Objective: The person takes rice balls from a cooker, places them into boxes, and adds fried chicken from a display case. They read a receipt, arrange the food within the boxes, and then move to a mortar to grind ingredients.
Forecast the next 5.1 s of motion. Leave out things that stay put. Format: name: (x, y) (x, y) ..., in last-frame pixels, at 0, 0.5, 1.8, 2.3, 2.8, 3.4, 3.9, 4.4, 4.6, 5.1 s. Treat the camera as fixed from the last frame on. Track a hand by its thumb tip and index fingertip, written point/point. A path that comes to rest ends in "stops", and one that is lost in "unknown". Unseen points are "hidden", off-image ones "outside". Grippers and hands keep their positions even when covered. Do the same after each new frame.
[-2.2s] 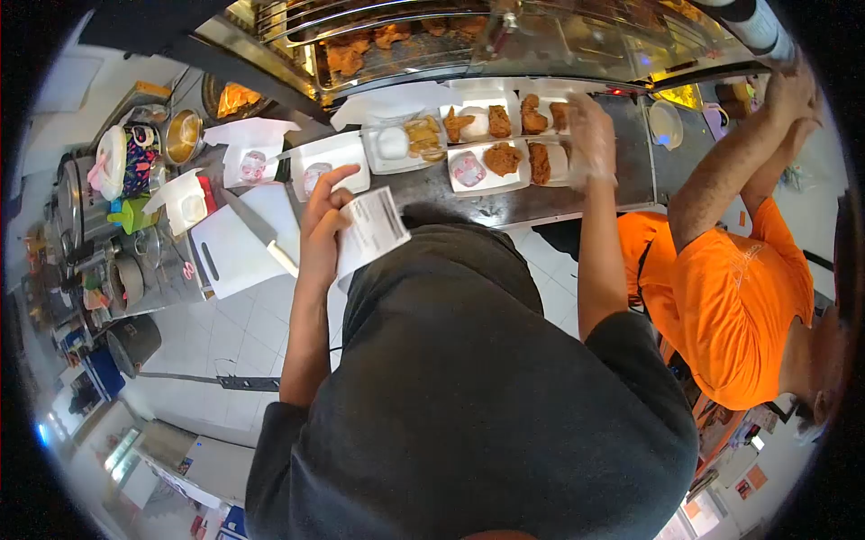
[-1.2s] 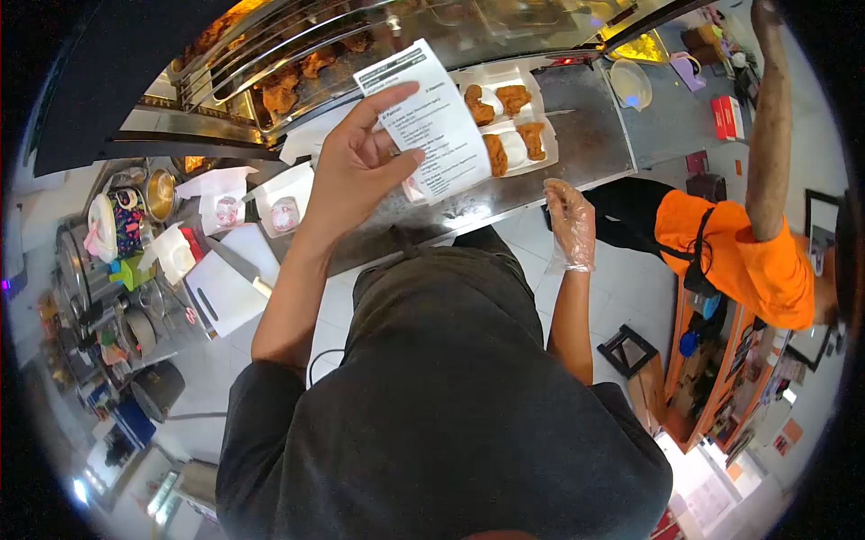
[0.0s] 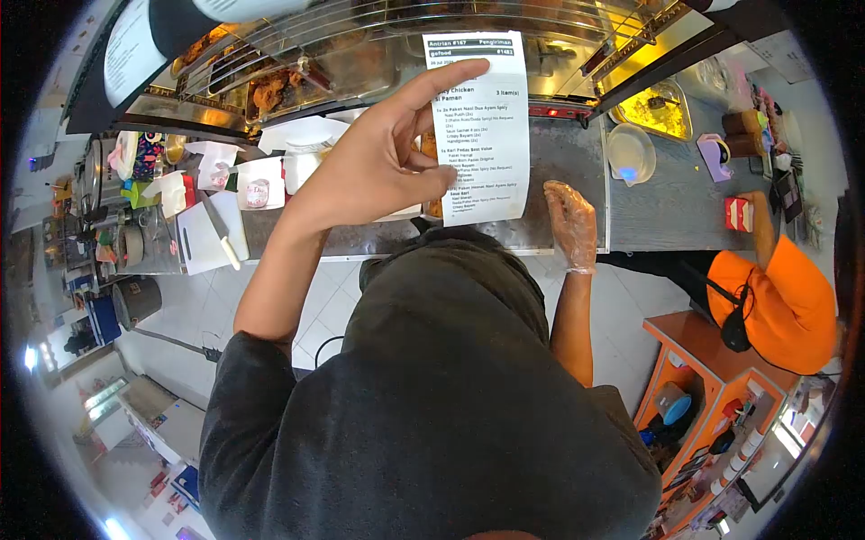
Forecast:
long printed receipt: (478, 127) (486, 124) (482, 136) (484, 139) (487, 142) (495, 137) (496, 124) hidden hidden hidden
left hand: (443, 184)/(481, 73) (442, 178)/(487, 70) (440, 182)/(488, 74) (438, 184)/(489, 78) (442, 188)/(496, 78) (449, 185)/(502, 74) (450, 169)/(498, 67) (459, 131)/(495, 123) (475, 143)/(513, 134) (481, 133)/(508, 113)
right hand: (551, 196)/(550, 187) (552, 192)/(551, 185) (553, 198)/(552, 191) (553, 200)/(552, 194) (554, 203)/(553, 196) (557, 201)/(555, 195) (557, 200)/(556, 194) (561, 206)/(559, 196) (567, 210)/(566, 201) (519, 193)/(528, 175)

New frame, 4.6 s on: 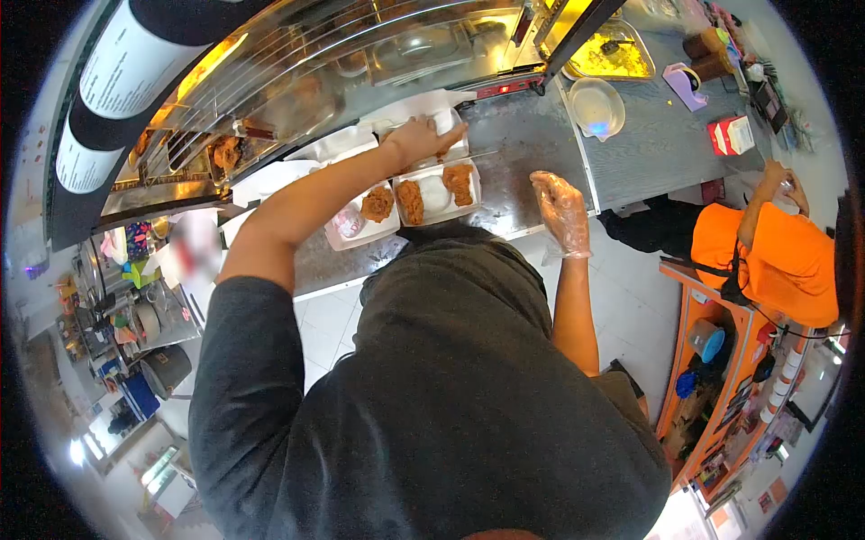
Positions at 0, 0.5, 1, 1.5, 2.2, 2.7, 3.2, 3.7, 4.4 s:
box with rice and two chicken pieces: (435, 131) (434, 140) (429, 144) (524, 125) stops
box with rice and two chicken pieces: (435, 193) (437, 191) (444, 199) (538, 178) stops
box with rice, chicken wing and chicken piece: hidden hidden (350, 173) (350, 173) (350, 173) (351, 169) (350, 172) (351, 166) (427, 152)
box with wrapped rice and chicken: (362, 213) (362, 213) (370, 216) (363, 214) (358, 216) (361, 210) (359, 211) (364, 207) (451, 191)
left hand: (434, 143)/(468, 124) (433, 135)/(454, 106) (366, 217)/(361, 195) (380, 237)/(375, 220) (428, 191)/(380, 161) (433, 183)/(397, 150) (426, 177)/(384, 145) (425, 171)/(413, 166) (501, 211)/(496, 199)
right hand: (540, 188)/(536, 178) (489, 181)/(494, 160) (476, 170)/(477, 161) (565, 148)/(567, 134) (562, 220)/(566, 210) (548, 220)/(552, 209) (552, 213)/(553, 203) (551, 211)/(554, 201) (524, 219)/(524, 207)

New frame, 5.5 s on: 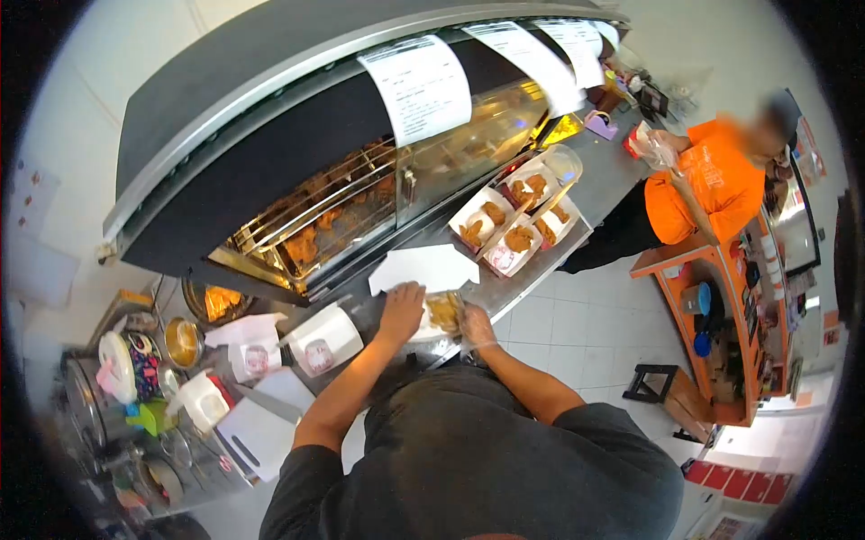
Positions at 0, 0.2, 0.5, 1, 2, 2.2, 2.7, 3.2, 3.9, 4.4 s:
box with rice and yellow crispy food: (437, 315) (442, 321) (450, 312) (447, 314) (442, 317) (441, 318) (442, 315) (453, 316) (579, 268) (611, 215)
short ShopeeFood receipt: hidden hidden (439, 290) (495, 266) (415, 311) (405, 319) (403, 325) (432, 306) hidden hidden
left hand: (417, 307)/(422, 289) (429, 311)/(429, 310) (433, 289)/(419, 267) (491, 283)/(477, 255) (424, 333)/(367, 278) (413, 341)/(355, 283) (411, 346)/(346, 286) (431, 330)/(421, 289) (567, 275)/(575, 265) (593, 243)/(596, 226)
right hand: (456, 312)/(458, 310) (464, 317)/(466, 310) (454, 300)/(454, 289) (450, 298)/(444, 284) (464, 291)/(458, 296) (464, 291)/(456, 298) (463, 294)/(459, 297) (473, 297)/(464, 293) (592, 261)/(577, 260) (635, 227)/(626, 226)

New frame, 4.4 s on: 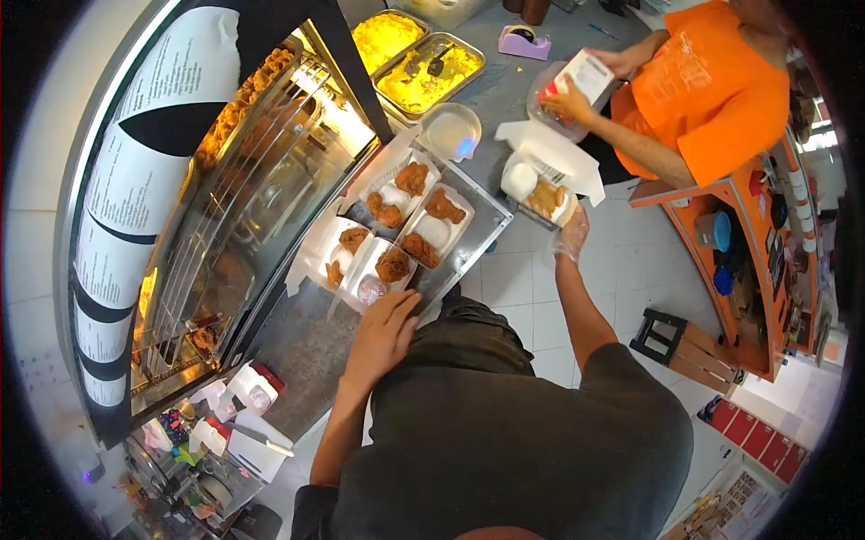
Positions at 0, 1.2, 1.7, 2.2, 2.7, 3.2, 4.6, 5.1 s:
box with rice and yellow crispy food: (538, 190) (505, 111) stops
printed order receipt: (105, 385) (98, 405) (106, 428) (108, 461) (108, 451) (108, 442) (112, 432) (112, 432)
printed order receipt: (103, 333) (103, 333) (103, 333) (94, 342) (110, 402) (102, 403) stops
white box with wrapped rice ball: (255, 389) (255, 389) (255, 389) (255, 389) (255, 389) (255, 389) (304, 359) (299, 359)
lavender-white box with wrapped rice ball: (216, 401) (216, 401) (216, 401) (216, 401) (216, 401) (216, 401) (213, 403) (233, 393)
left hand: (417, 324)/(419, 297) (108, 410)/(89, 404) (114, 434)/(95, 429) (109, 382)/(74, 372) (116, 404)/(84, 401) (122, 431)/(93, 432) (232, 387)/(219, 389) (255, 391)/(251, 385)
right hand: (577, 205)/(567, 200) (238, 363)/(227, 359) (288, 396)/(273, 393) (325, 364)/(307, 360) (338, 340)/(325, 338) (282, 394)/(267, 389) (337, 336)/(335, 320) (341, 338)/(329, 321)

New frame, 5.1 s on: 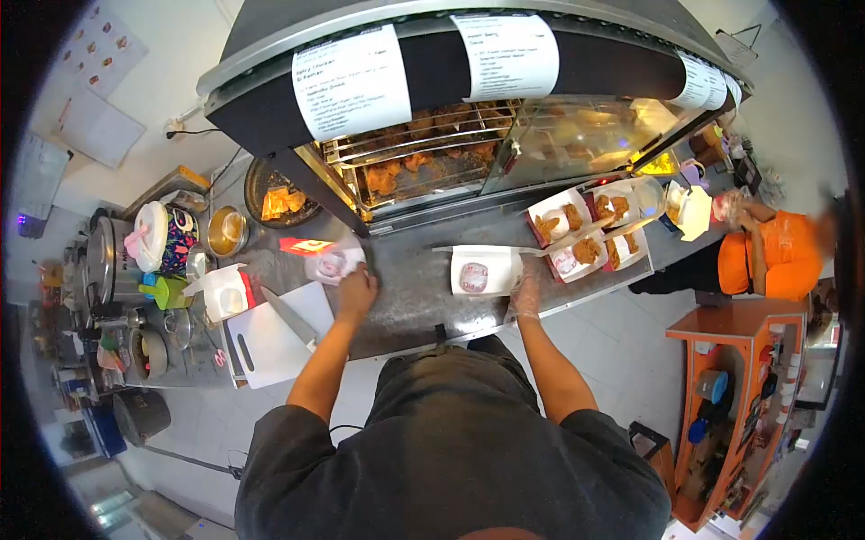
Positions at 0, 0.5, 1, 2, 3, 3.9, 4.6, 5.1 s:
printed order receipt: (697, 82) (697, 82) (697, 82) (616, 67) (630, 68) stops
lavender-white box with wrapped rice ball: (333, 262) (413, 279) stops
fried chicken piece: hidden hidden hidden hidden hidden (384, 180) (397, 190) (455, 272)
fried chicken piece: hidden hidden hidden hidden hidden hidden (406, 187) (473, 284)
left hand: (372, 276)/(365, 267) (456, 288)/(448, 275) (683, 174)/(688, 145) (646, 105)/(639, 45) (523, 307)/(515, 301) (334, 321)/(340, 317) (350, 338)/(356, 332) (386, 340)/(391, 334)
right hand: (520, 280)/(519, 258) (511, 253)/(511, 258) (501, 248)/(506, 252) (511, 261)/(510, 261) (494, 225)/(476, 208) (376, 183)/(382, 163) (393, 200)/(404, 171) (490, 269)/(463, 254)

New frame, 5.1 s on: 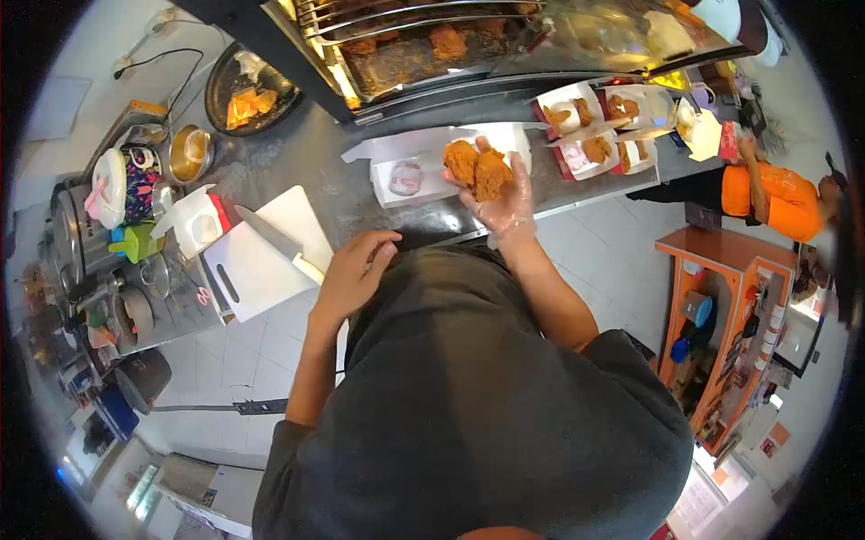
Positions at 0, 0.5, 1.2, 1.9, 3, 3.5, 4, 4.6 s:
printed order receipt: outside outside outside outside outside outside outside (457, 3)
lavender-white box with wrapped rice ball: (412, 171) (412, 171) (395, 168) (410, 169) stops
red and white box with plain rice: (197, 223) (197, 223) (197, 223) (197, 223) (312, 172) (332, 170) (364, 181) (364, 181)
fried chicken piece: (462, 162) (508, 143) (504, 160) stops
fried chicken piece: (491, 175) (515, 173) (540, 171) (524, 173) (321, 168) (358, 168) stops
left hand: (392, 248)/(395, 239) (428, 237)/(427, 227) (357, 186)/(356, 197) (276, 216)/(263, 212) (339, 208)/(333, 202) (303, 196)/(300, 192) (286, 133)/(284, 125) (455, 73)/outside
right hand: (514, 158)/(479, 140) (505, 157)/(515, 132) (533, 156)/(530, 149) (507, 168)/(513, 157) (319, 179)/(318, 171) (351, 204)/(348, 201) (480, 194)/(473, 183) (513, 199)/(506, 192)

